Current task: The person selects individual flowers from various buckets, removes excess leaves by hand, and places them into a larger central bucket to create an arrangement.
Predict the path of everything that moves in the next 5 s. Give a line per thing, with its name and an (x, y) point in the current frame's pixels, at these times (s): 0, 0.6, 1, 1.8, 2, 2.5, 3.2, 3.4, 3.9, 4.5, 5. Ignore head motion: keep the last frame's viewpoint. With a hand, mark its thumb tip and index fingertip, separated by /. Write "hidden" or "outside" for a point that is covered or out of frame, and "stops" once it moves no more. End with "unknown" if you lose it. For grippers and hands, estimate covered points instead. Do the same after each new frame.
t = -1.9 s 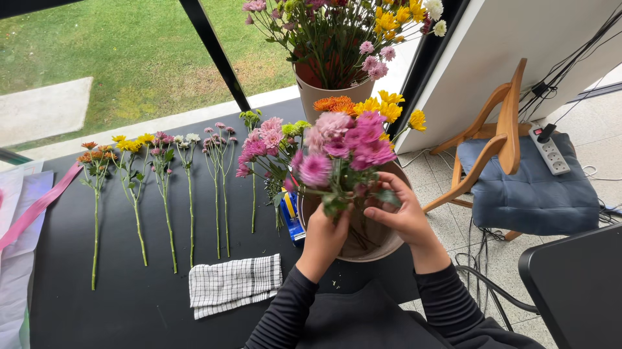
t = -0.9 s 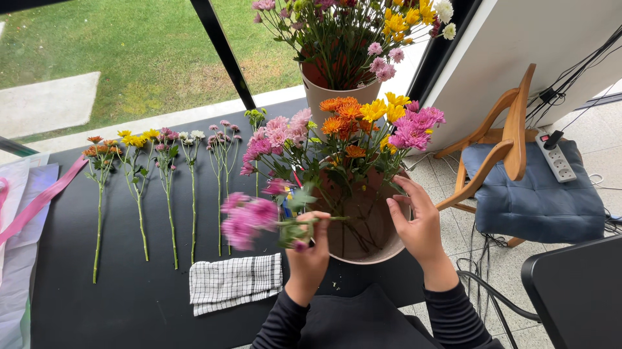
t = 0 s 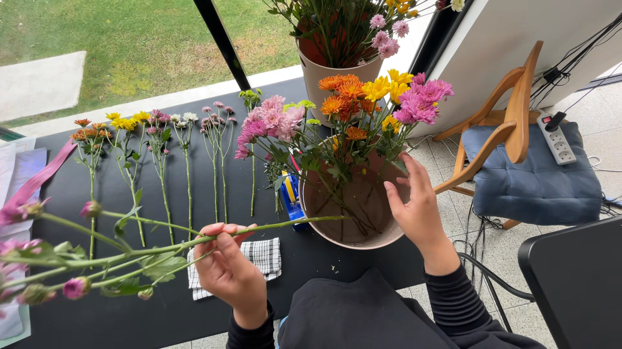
purple-pink chrysanthemum stem with buds: (155, 251) (185, 237) (191, 239) (196, 261) (197, 261) (195, 262) (214, 258) (229, 252) (233, 248) (213, 255) (120, 281)
large-headed magenta chrysanthemum stem: (400, 145) (421, 136) stops
left hand: (222, 236)/(222, 229) (208, 231)/(207, 224) (212, 234)/(212, 226) (242, 241)/(224, 245) (242, 240)/(225, 245) (243, 243)/(227, 246) (259, 242)/(246, 244) (269, 240)/(259, 242) (268, 238)/(258, 240) (252, 242)/(243, 246) (146, 286)/(133, 286)
right hand: (388, 185)/(401, 156) (368, 242)/(384, 206) (364, 236)/(376, 206) (370, 228)/(392, 199) (365, 228)/(373, 198) (363, 229)/(379, 196) (364, 232)/(390, 201) (363, 231)/(393, 198) (371, 228)/(401, 204) (358, 228)/(364, 205) (245, 267)/(236, 259)

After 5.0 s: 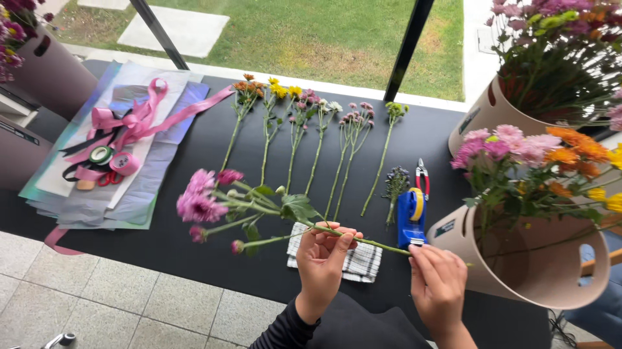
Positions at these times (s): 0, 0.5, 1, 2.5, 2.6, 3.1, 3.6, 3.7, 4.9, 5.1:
purple-pink chrysanthemum stem with buds: (301, 221) (342, 230) (344, 160) (305, 142) (304, 142) (301, 146) stops
pale pink chrysanthemum stem: (510, 189) (510, 189) (510, 189) (510, 189) (510, 189) (510, 189) (510, 189) (510, 189) (539, 207) (529, 217)
left hand: (348, 237)/(340, 231) (312, 226)/(312, 231) (320, 197)/(317, 175) (295, 205)/(296, 202) (294, 205)/(295, 202) (307, 197)/(310, 195) (369, 224)/(373, 223) (388, 228)/(393, 225) (521, 235)/(504, 200) (535, 255)/(526, 223)
right hand: (415, 260)/(411, 249) (334, 227)/(339, 215) (327, 223)/(321, 216) (295, 176)/(302, 178) (295, 174)/(302, 177) (320, 183)/(320, 180) (383, 202)/(381, 195) (401, 208)/(399, 201) (534, 259)/(531, 240) (545, 269)/(535, 249)

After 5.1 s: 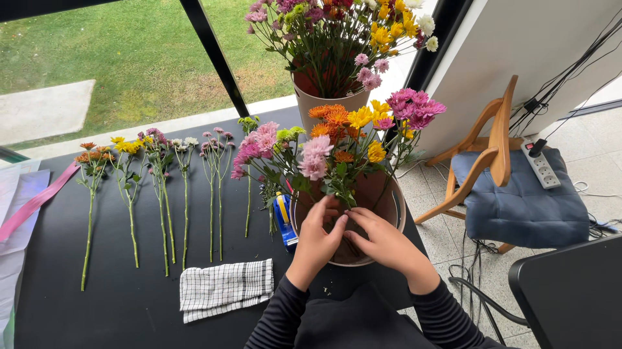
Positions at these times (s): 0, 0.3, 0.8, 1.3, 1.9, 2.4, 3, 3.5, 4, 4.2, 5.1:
pale pink chrysanthemum stem: (328, 189) (326, 191) (217, 206) (197, 225) (186, 238) (201, 236) (209, 231) (230, 238) (215, 246) (207, 240) (247, 242)
left hand: (346, 219)/(334, 193) (339, 217)/(338, 206) (265, 222)/(263, 207) (239, 232)/(243, 225) (222, 238)/(220, 226) (235, 238)/(230, 226) (246, 235)/(248, 227) (272, 236)/(276, 226) (258, 239)/(261, 233) (237, 239)/(240, 230) (215, 257)/(218, 255)
right hand: (348, 230)/(346, 213) (343, 237)/(336, 223) (370, 227)/(365, 216) (381, 237)/(379, 220) (359, 256)/(365, 223) (361, 257)/(371, 220) (363, 250)/(364, 237) (375, 237)/(372, 234) (369, 247)/(373, 217) (370, 246)/(364, 237) (263, 271)/(263, 271)

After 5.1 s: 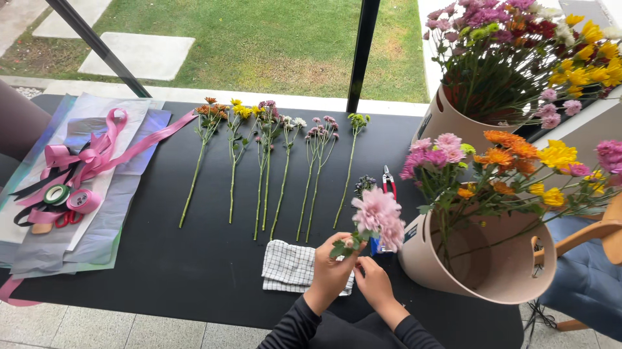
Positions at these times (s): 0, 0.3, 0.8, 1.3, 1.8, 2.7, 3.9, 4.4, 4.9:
pale pink chrysanthemum stem: (362, 238) (346, 254) (304, 173) (325, 179) (325, 177) (319, 176) stops
magenta chrysanthemum stem with leaves: (434, 199) (434, 199) (434, 199) (434, 199) (434, 199) (434, 199) (502, 231) (528, 230) (402, 236)
left hand: (362, 246)/(364, 244) (333, 250)/(338, 247) (303, 234)/(303, 223) (312, 219)/(313, 208) (296, 242)/(301, 234) (334, 239)/(339, 231) (499, 260)/(486, 222) (495, 256)/(490, 259) (464, 244)/(471, 240)
right hand: (354, 267)/(354, 267) (344, 265)/(343, 264) (317, 259)/(317, 258) (304, 245)/(308, 241) (311, 239)/(315, 232) (339, 243)/(339, 232) (483, 242)/(480, 241) (515, 230)/(517, 244) (546, 262)/(541, 243)

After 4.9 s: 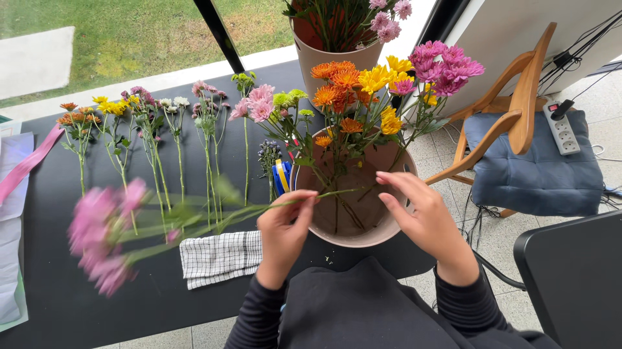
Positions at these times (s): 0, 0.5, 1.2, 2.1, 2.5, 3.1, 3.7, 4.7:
magenta chrysanthemum stem with leaves: (214, 223) (195, 245) (189, 241) (200, 246) (197, 245) (200, 244) (202, 244) (205, 237)
left hand: (310, 201)/(314, 194) (245, 226)/(241, 223) (260, 225)/(257, 209) (257, 220)/(260, 216) (255, 221)/(257, 216) (254, 222)/(256, 218) (274, 222)/(271, 219) (268, 217)/(265, 214)
right hand: (382, 196)/(376, 178) (365, 217)/(388, 181) (381, 200)/(375, 196) (359, 219)/(374, 183) (354, 223)/(373, 183) (348, 223)/(355, 191) (361, 214)/(367, 183) (353, 231)/(374, 182)

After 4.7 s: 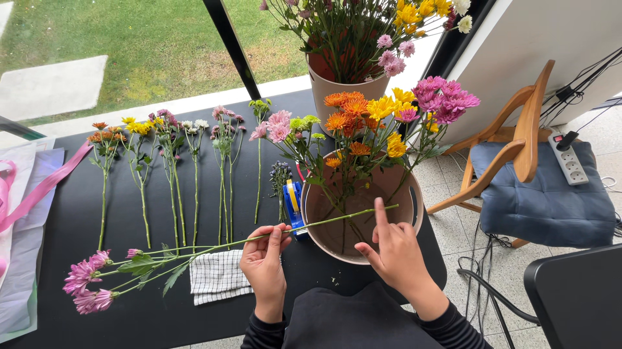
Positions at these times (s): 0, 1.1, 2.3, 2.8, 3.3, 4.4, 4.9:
magenta chrysanthemum stem with leaves: (219, 246) (204, 150) (186, 176) (170, 171) (163, 220) (174, 173) (187, 173)
left hand: (277, 231)/(274, 228) (211, 181)/(212, 165) (202, 243)/(207, 236) (105, 166)/(110, 154) (115, 207)/(125, 193) (185, 223)/(186, 217) (188, 227)/(188, 224)
right hand: (357, 247)/(378, 202) (253, 258)/(258, 258) (205, 247)/(207, 249) (198, 250)/(199, 248) (199, 229)/(198, 228) (190, 240)/(192, 242) (193, 237)/(195, 236)

